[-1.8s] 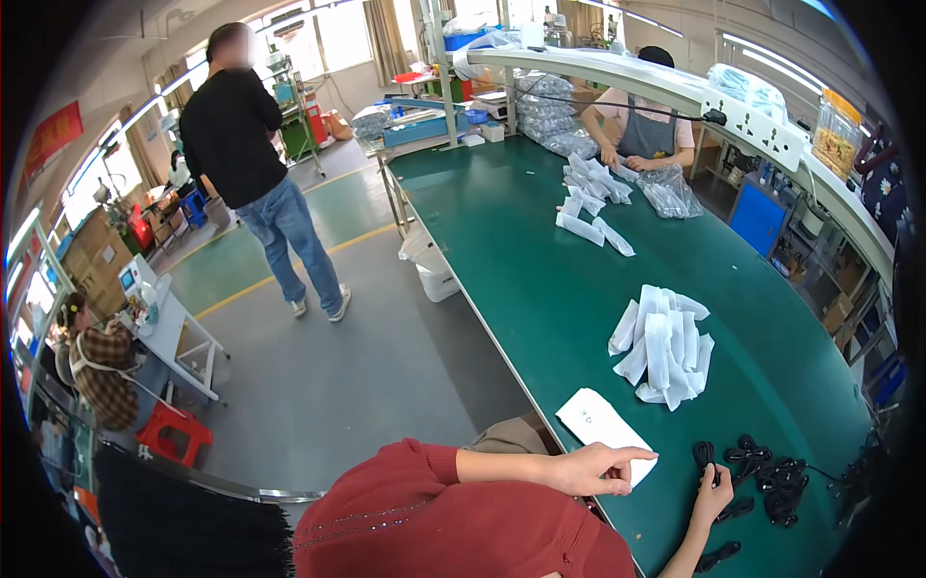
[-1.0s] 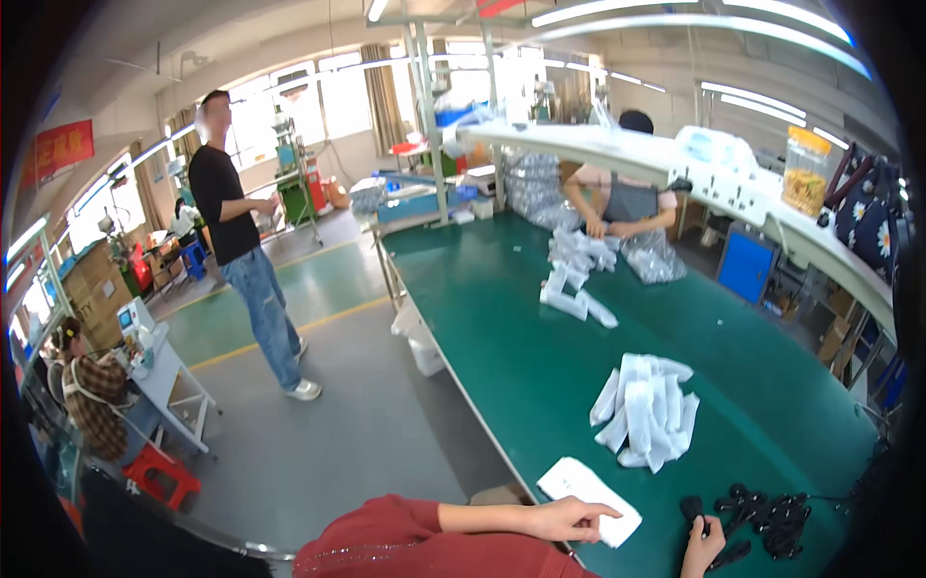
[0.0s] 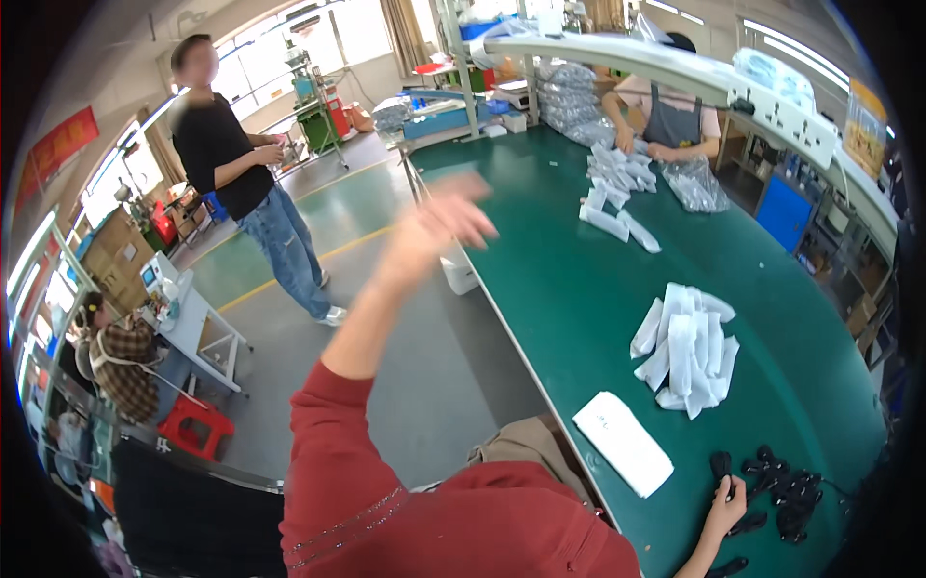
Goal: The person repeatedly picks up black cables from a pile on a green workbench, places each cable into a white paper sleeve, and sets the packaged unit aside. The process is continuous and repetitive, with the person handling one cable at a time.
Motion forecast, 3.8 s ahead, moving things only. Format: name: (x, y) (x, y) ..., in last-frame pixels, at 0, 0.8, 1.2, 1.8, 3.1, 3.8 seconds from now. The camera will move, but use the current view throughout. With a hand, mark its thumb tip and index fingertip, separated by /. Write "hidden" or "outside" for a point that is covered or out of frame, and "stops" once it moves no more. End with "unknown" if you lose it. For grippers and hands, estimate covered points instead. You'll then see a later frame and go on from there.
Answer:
coiled black cable: (723, 471) (717, 469) (721, 473) (675, 485) (646, 472) (674, 462)
white sleeve: hidden hidden hidden (634, 442) (634, 425) (655, 434)
left hand: (460, 223)/(480, 208) (622, 442)/(631, 431) (637, 467)/(646, 457) (636, 459)/(637, 456) (640, 443)/(641, 440) (665, 435)/(664, 431)
right hand: (726, 479)/(726, 482) (715, 474)/(723, 470) (718, 478)/(730, 472) (667, 496)/(686, 484) (641, 494)/(657, 481) (669, 469)/(685, 459)

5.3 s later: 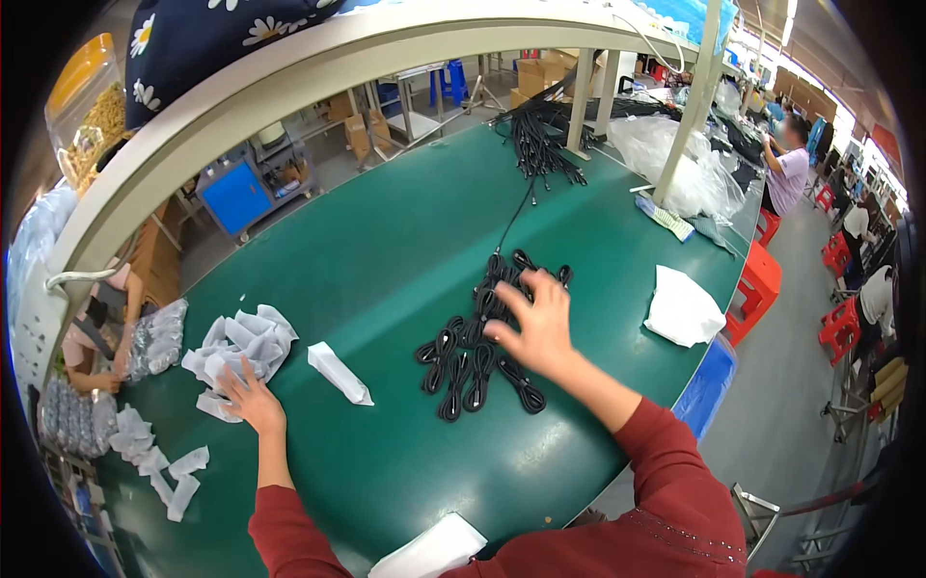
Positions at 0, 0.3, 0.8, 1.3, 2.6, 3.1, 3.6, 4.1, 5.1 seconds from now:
coiled black cable: hidden hidden (455, 429) (454, 460) (478, 541) hidden hidden hidden hidden
coiled black cable: hidden hidden hidden (431, 441) (431, 441) (431, 441) (431, 442) (474, 514) (474, 539)
pile of black cables: (489, 311) (492, 319) (477, 386) stops
pile of sleeved cables: (240, 355) (242, 354) (246, 379) stops
white sleeve: hidden hidden hidden (423, 551) outside outside (312, 554) stops
white sleeve: hidden hidden hidden hidden hidden hidden (424, 557) (425, 552) (446, 563)
left hand: (258, 381)/(241, 355) (283, 401)/(262, 374) (304, 520)/(292, 508) (455, 539)/(442, 535) (445, 552)/(441, 555) (378, 540)/(387, 526) (438, 543)/(431, 534) (446, 535)/(441, 535) (447, 545)/(444, 544)
right hand: (489, 330)/(504, 287) (480, 294)/(487, 264) (485, 401)/(464, 384) (472, 474)/(470, 452) (480, 542)/(470, 531) (448, 550)/(439, 532) (440, 440)/(435, 428) (487, 515)/(466, 497) (475, 547)/(469, 518)

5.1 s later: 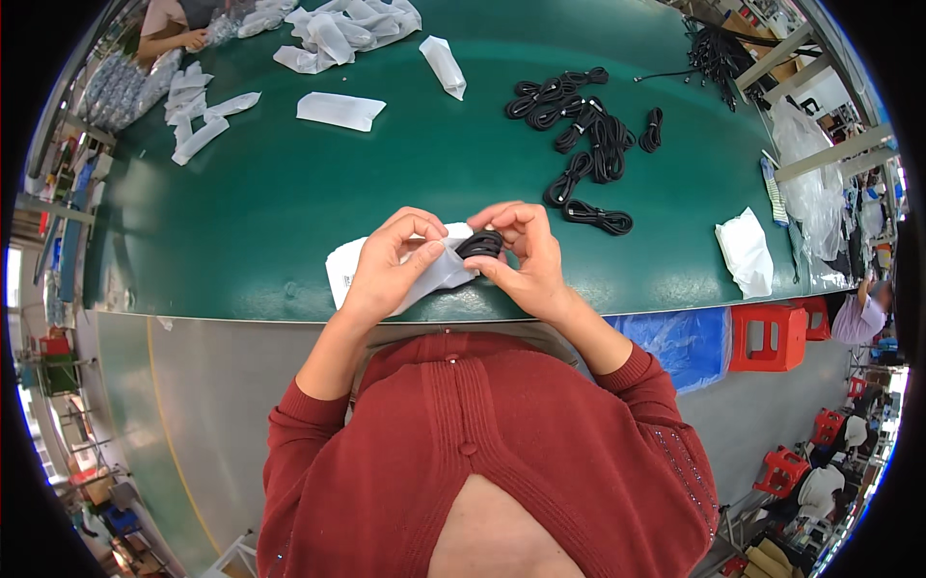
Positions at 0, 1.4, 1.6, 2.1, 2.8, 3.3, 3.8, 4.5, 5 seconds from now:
coiled black cable: (598, 217) (477, 265) (487, 289) (462, 261) hidden hidden hidden hidden hidden
coiled black cable: (567, 178) (567, 178) (567, 178) (567, 178) (530, 210) (472, 252) (478, 274) hidden hidden
coiled black cable: hidden hidden hidden hidden (598, 159) (598, 159) (598, 159) (604, 143) (546, 199)
white sleeve: (422, 272) (323, 105) stops
white sleeve: hidden (401, 263) (404, 260) (428, 266) (393, 137) stops
white sleeve: hidden hidden hidden hidden (401, 263) (402, 263) (407, 253) (366, 124) (355, 115)
left hand: (441, 246)/(437, 246) (432, 258)/(428, 256) (444, 272)/(442, 269) (443, 258)/(437, 254) (438, 264)/(436, 252) (430, 255)/(426, 254) (446, 269)/(441, 267) (342, 116)/(334, 93) (444, 262)/(439, 257)
right hand: (468, 263)/(488, 222) (501, 272)/(487, 259) (495, 276)/(483, 282) (469, 276)/(465, 247) (532, 220)/(538, 206) (486, 262)/(477, 240) (478, 254)/(474, 262) (587, 168)/(603, 151) (564, 225)/(559, 201)

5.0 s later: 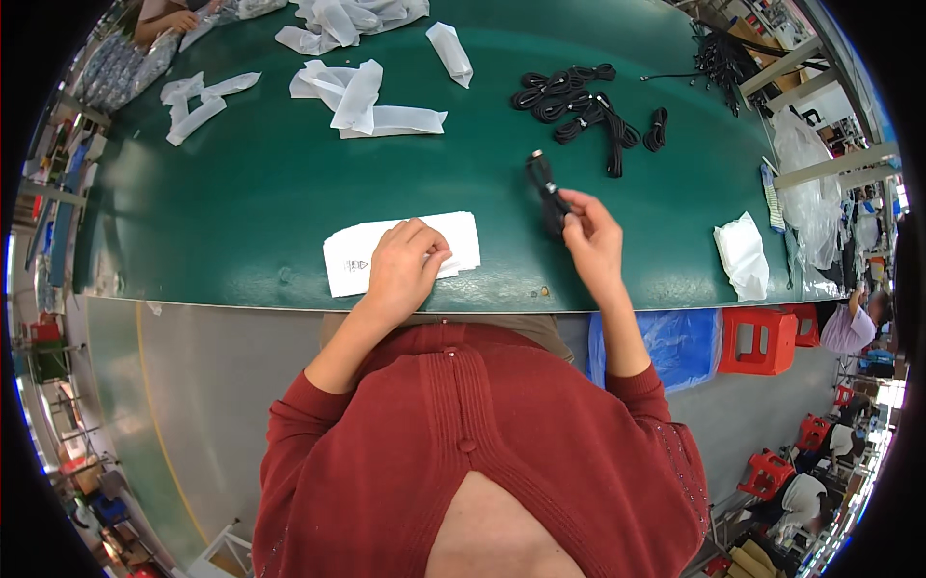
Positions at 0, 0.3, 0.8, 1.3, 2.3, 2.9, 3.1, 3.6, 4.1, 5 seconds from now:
coiled black cable: (548, 192) (500, 243) (480, 271) (481, 258) (465, 258) hidden hidden hidden hidden hidden
coiled black cable: (615, 152) (615, 152) (615, 152) (615, 152) (615, 152) (616, 142) (601, 155) (491, 234) (489, 273) (367, 76)
coiled black cable: (577, 126) (577, 126) (577, 126) (577, 126) (577, 126) (577, 126) (577, 126) (577, 126) (577, 126) (502, 140)
white sleeve: (401, 251) (401, 250) (410, 256) (404, 255) (412, 253) (364, 71) (343, 49) stops
white sleeve: hidden hidden hidden hidden hidden (401, 250) (401, 250) (399, 250) (404, 257) (360, 119)
left hand: (442, 251)/(438, 246) (436, 248)/(432, 245) (429, 251)/(423, 252) (429, 252)/(426, 251) (432, 241)/(429, 240) (352, 119)/(353, 97) (437, 251)/(433, 232) (432, 243)/(426, 241) (443, 260)/(440, 255) (335, 57)/(353, 57)
right hand: (565, 218)/(562, 194) (536, 261)/(518, 239) (513, 279)/(495, 264) (501, 238)/(481, 241) (482, 268)/(473, 256) (601, 158)/(624, 151) (598, 171)/(611, 169) (509, 256)/(504, 227) (491, 283)/(478, 262) (521, 161)/(522, 138)

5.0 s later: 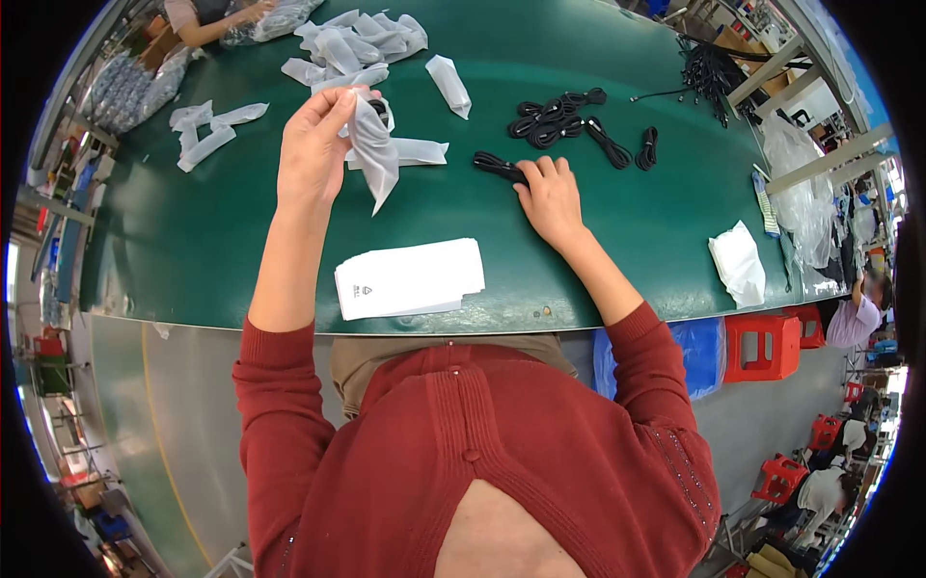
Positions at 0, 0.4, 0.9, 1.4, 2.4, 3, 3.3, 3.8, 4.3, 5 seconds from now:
coiled black cable: (502, 168) (501, 180) (527, 157) (532, 156) (487, 239) (486, 280) (476, 265) (453, 163) hidden hidden
white sleeve: (372, 152) (408, 156) (350, 99) (421, 82) stops
white sleeve: (409, 277) (409, 277) (409, 277) (409, 277) (407, 275) (405, 273) (421, 277) (420, 187) (442, 210) (369, 88)
left hand: (346, 92)/(362, 92) (375, 100)/(397, 101) (326, 49)/(338, 54) (421, 193)/(423, 183) (431, 265)/(426, 263) (439, 273)/(435, 271) (441, 260)/(435, 260) (429, 143)/(439, 139) (435, 143)/(453, 149) (412, 228)/(412, 204)
right hand: (521, 187)/(520, 165) (518, 196)/(521, 178) (524, 177)/(537, 171) (528, 170)/(542, 165) (505, 259)/(503, 231) (494, 278)/(488, 268) (477, 280)/(477, 257) (456, 221)/(457, 192) (460, 192)/(466, 171) (515, 122)/(530, 103)

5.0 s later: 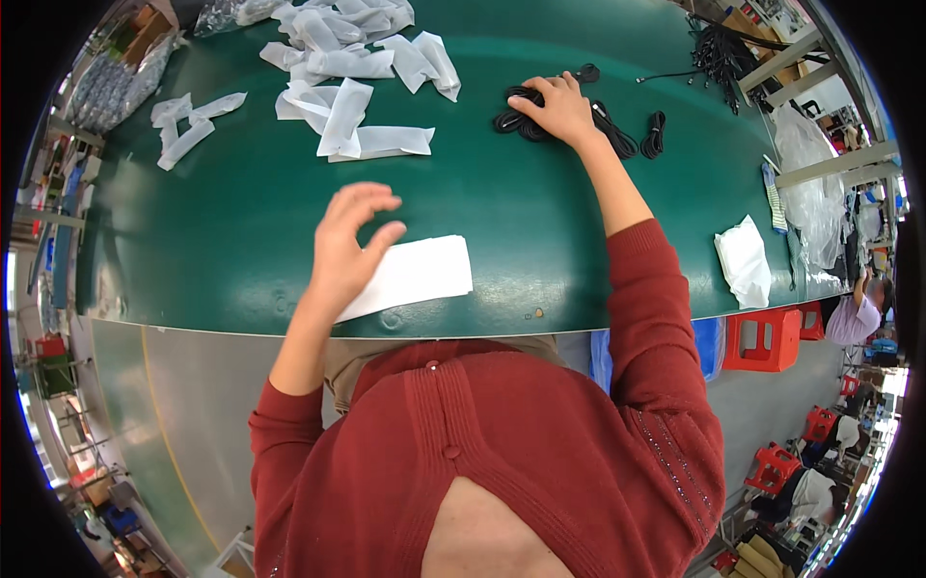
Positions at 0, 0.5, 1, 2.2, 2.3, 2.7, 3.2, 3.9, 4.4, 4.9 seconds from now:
coiled black cable: (521, 120) (530, 192) (503, 227) (462, 261) (462, 251) hidden hidden hidden hidden hidden
coiled black cable: (532, 97) (540, 163) (545, 176) (545, 176) (545, 176) (540, 178) (497, 204) (491, 295) (484, 257) hidden
coiled black cable: hidden (575, 200) (588, 250) stops
white sleeve: (405, 275) (405, 275) (393, 275) (398, 270) (403, 272) (354, 119) (374, 103) stops
white sleeve: hidden hidden hidden hidden hidden (393, 276) (393, 276) (406, 279) (416, 249) (463, 244)
left hand: (394, 227)/(393, 202) (434, 276)/(426, 259) (425, 266)/(419, 265) (421, 261)/(414, 256) (430, 257)/(423, 255) (293, 113)/(295, 94) (432, 272)/(427, 264) (451, 296)/(450, 292) (442, 252)/(434, 250) (455, 215)/(462, 222)
right hand: (511, 103)/(528, 82) (538, 194)/(543, 167) (507, 245)/(514, 224) (471, 269)/(468, 249) (460, 265)/(472, 243) (545, 176)/(534, 150) (510, 213)/(501, 192) (480, 258)/(486, 275) (491, 262)/(512, 241) (467, 266)/(482, 245)

